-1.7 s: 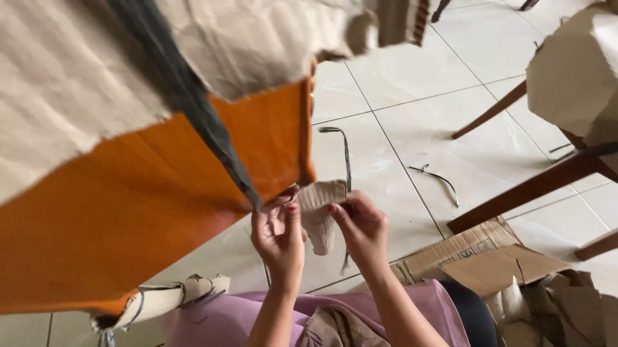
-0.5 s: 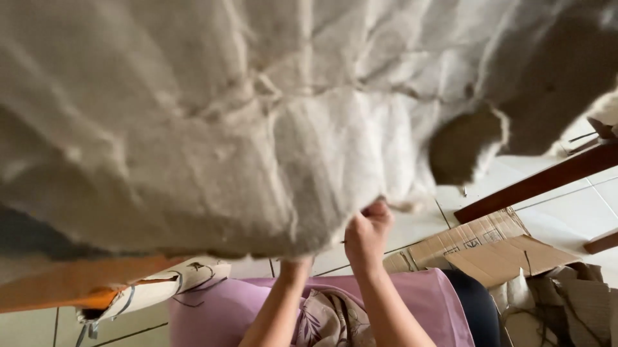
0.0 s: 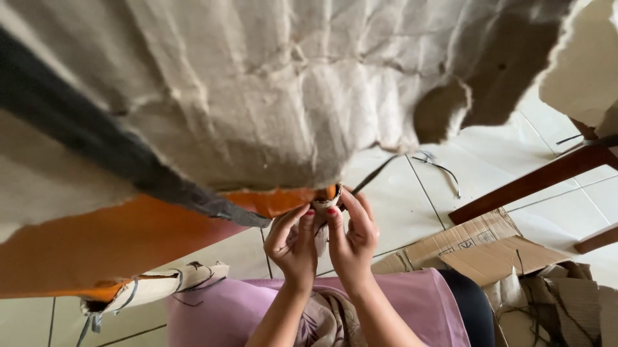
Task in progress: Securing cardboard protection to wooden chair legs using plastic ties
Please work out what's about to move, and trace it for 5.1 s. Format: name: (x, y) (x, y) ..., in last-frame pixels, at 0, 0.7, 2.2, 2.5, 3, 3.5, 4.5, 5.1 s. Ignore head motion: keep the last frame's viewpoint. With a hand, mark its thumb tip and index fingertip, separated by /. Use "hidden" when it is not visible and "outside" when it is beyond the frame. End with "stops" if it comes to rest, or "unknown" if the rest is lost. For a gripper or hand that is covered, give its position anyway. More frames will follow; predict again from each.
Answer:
small corrugated cardboard sheet: (323, 218) (322, 224) (312, 227) (322, 205) (320, 205) (329, 201) (331, 222) (331, 223)
dark gray plastic tie: (365, 182) (370, 174) (296, 211) (311, 252) (311, 254) (340, 235) (330, 220) (323, 232)
left hand: (311, 214)/(308, 206) (315, 197)/(320, 200) (295, 221)/(295, 213) (323, 236)/(327, 226) (330, 223)/(335, 215) (331, 218)/(340, 212) (328, 220)/(338, 222) (328, 212)/(335, 223)
right hand: (329, 209)/(335, 189) (332, 204)/(341, 178) (315, 202)/(322, 187) (306, 199)/(325, 198) (347, 215)/(343, 194) (337, 283)/(343, 272) (366, 213)/(371, 194) (330, 208)/(330, 212)

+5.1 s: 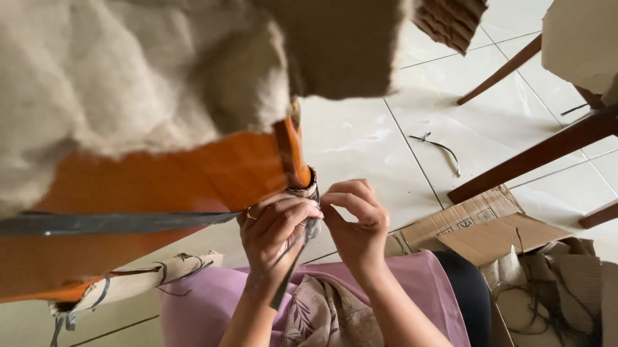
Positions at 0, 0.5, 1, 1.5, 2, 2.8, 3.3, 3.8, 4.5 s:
small corrugated cardboard sheet: (310, 214) (307, 196) (301, 196) (307, 200) stops
dark gray plastic tie: (311, 222) (324, 213) (310, 210) (314, 211) (317, 263) (314, 206) (309, 217) (322, 204) (310, 212)
left hand: (313, 200)/(321, 212) (323, 213)/(326, 218) (315, 219)/(313, 219) (298, 217)/(289, 217) (292, 238)/(285, 252) (309, 213)/(306, 210) (309, 202)/(322, 207) (312, 201)/(317, 198) (299, 214)/(321, 203)
right hand: (319, 195)/(318, 200) (334, 202)/(319, 193) (322, 202)/(323, 207) (345, 210)/(338, 217) (321, 254)/(339, 250) (323, 198)/(329, 205) (350, 208)/(345, 221) (328, 257)/(332, 247) (324, 205)/(317, 210)

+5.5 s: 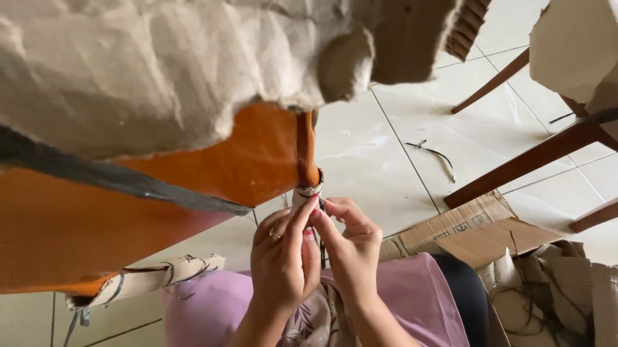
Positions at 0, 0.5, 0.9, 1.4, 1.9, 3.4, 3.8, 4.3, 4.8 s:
dark gray plastic tie: (321, 204) (324, 201) (317, 203) (331, 198) stops
thin dark plastic tie: hidden hidden hidden hidden hidden (553, 340) outside (471, 288) (365, 224)
left hand: (309, 235)/(314, 197) (318, 212)/(294, 196) (287, 219)/(290, 227) (317, 230)/(297, 226) outside outside outside/(566, 346) (459, 331)/(475, 329) (322, 277)/(332, 264)
right hand: (315, 217)/(315, 208) (325, 210)/(319, 209) (327, 207)/(326, 207) (362, 232)/(374, 211) outside/(476, 343) outside outside (471, 308)/(445, 293) (364, 232)/(364, 214)

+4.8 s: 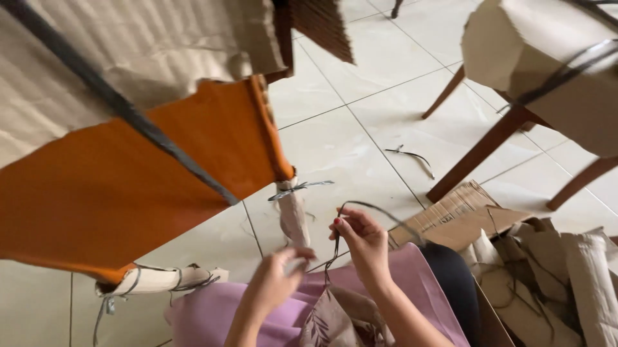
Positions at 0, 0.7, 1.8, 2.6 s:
thin dark plastic tie: (339, 217) (310, 210) (311, 223) (286, 215)
left hand: (307, 269)/(315, 257) (301, 220)/(289, 208) (289, 214)/(288, 214) (298, 233)/(304, 220)
right hand: (338, 224)/(338, 209) (305, 220)/(307, 203) (285, 214)/(297, 223) (292, 216)/(300, 218)

